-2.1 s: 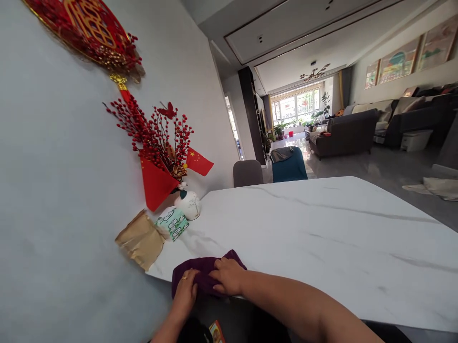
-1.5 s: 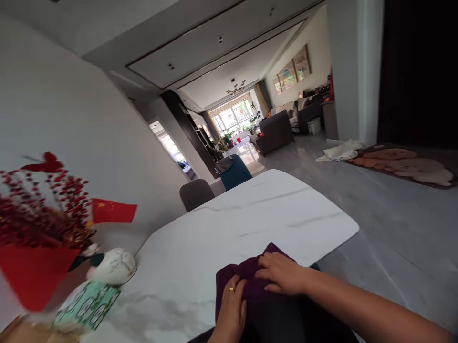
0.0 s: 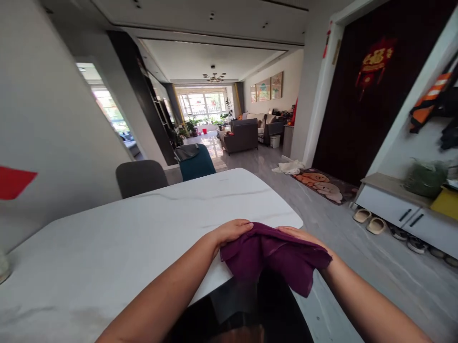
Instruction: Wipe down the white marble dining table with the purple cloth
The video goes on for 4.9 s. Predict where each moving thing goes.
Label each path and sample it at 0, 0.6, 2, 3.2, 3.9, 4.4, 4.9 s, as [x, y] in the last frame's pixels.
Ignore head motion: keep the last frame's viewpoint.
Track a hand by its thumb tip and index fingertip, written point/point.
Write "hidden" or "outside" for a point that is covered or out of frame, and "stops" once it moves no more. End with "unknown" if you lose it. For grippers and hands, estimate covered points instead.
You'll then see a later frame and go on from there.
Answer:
purple cloth: [273, 254] [175, 274] [180, 219] [188, 214] [180, 224] [174, 200] [177, 196]
left hand: [256, 225]/[256, 234] [164, 250]/[169, 255] [162, 253]/[169, 237] [161, 254]/[169, 241] [158, 256]/[167, 244] [163, 254]/[169, 244] [169, 256]/[172, 243]
right hand: [279, 229]/[269, 234] [188, 263]/[186, 253] [174, 233]/[167, 225] [170, 221]/[176, 211] [175, 225]/[166, 220] [167, 199]/[166, 195] [170, 193]/[172, 189]

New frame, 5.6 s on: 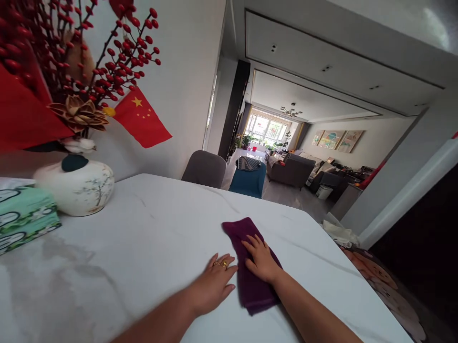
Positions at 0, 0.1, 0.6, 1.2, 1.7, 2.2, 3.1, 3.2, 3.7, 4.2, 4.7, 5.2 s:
purple cloth: [252, 262] [256, 275] [253, 222] [253, 209] [265, 243] [282, 274] [269, 210] [269, 210] [276, 216] [298, 264] [291, 232] [285, 213]
left hand: [231, 288]/[240, 274] [232, 289]/[240, 273] [235, 293]/[240, 272] [231, 289]/[236, 274] [235, 288]/[240, 270] [234, 287]/[240, 270] [231, 299]/[238, 272] [230, 300]/[238, 274] [231, 291]/[241, 269] [233, 286]/[240, 269] [231, 285]/[240, 267] [223, 295]/[238, 272]
right hand: [247, 262]/[242, 242] [253, 270]/[244, 248] [249, 218]/[249, 211] [250, 204]/[251, 200] [263, 239]/[260, 228] [276, 280]/[268, 255] [264, 204]/[266, 201] [265, 204]/[266, 201] [274, 217]/[273, 211] [297, 268]/[290, 251] [288, 231]/[286, 223] [281, 207]/[283, 205]

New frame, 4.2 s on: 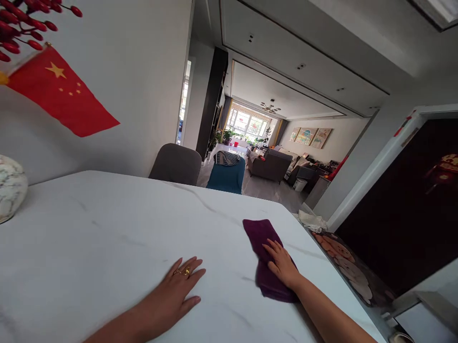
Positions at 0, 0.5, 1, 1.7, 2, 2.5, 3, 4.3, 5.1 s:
purple cloth: [270, 257] [266, 226] [261, 207] [275, 223] [290, 250] [291, 244] [281, 214] [310, 246] outside
left hand: [196, 295]/[206, 273] [194, 294]/[207, 272] [186, 306]/[205, 277] [194, 294]/[207, 272] [196, 292]/[206, 271] [187, 265]/[189, 249] [192, 268]/[189, 247] [192, 265]/[188, 246] [195, 265]/[190, 245]
right hand: [269, 262]/[263, 245] [262, 225]/[261, 218] [257, 202]/[259, 199] [272, 222]/[273, 217] [287, 251]/[285, 239] [287, 244]/[284, 233] [277, 211]/[277, 207] [308, 242]/[309, 236] outside/[371, 324]

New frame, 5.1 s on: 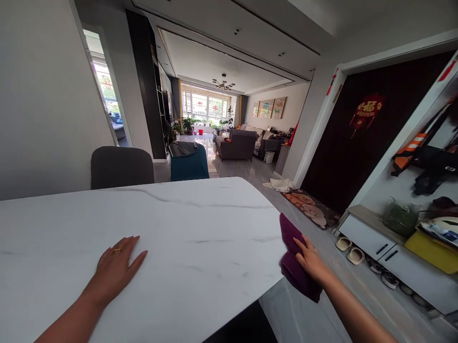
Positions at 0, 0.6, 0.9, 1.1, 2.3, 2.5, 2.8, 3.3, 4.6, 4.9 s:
purple cloth: [298, 257] [308, 267] [306, 249] [289, 222] [286, 249] [290, 242] [256, 245] outside [251, 233] [151, 267]
left hand: [142, 252]/[137, 239] [142, 251]/[139, 238] [141, 251]/[139, 239] [141, 251]/[137, 239] [135, 248]/[133, 237] [121, 243]/[119, 232] [89, 238]/[78, 229] unknown
right hand: [298, 252]/[294, 239] [302, 260]/[304, 245] [304, 237]/[297, 224] [294, 212]/[291, 205] [280, 261]/[275, 235] [280, 238]/[285, 224] [242, 250]/[247, 230] outside [235, 232]/[244, 220] [122, 293]/[137, 256]

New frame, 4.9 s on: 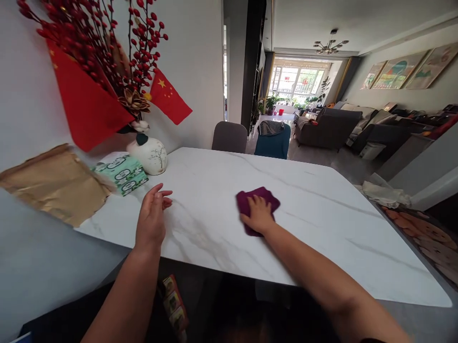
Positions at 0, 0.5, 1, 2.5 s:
purple cloth: [257, 210] [218, 251] [315, 260] [303, 252]
left hand: [160, 191]/[163, 184] [170, 212]/[168, 202] [200, 231]/[198, 217] [206, 232]/[206, 221]
right hand: [242, 216]/[249, 198] [218, 285]/[202, 261] [324, 291]/[305, 263] [299, 270]/[293, 240]

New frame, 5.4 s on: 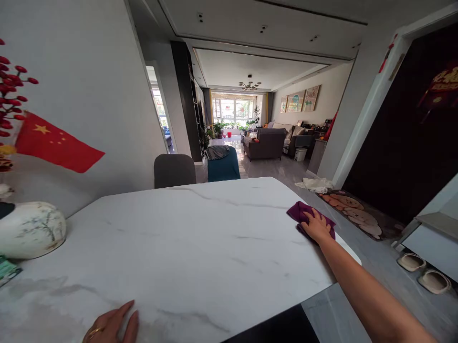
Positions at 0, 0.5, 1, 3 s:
purple cloth: [311, 219] [209, 252] [226, 248] [235, 188]
right hand: [304, 222]/[304, 213] [190, 282]/[197, 244] [225, 269]/[214, 247] [232, 190]/[233, 184]

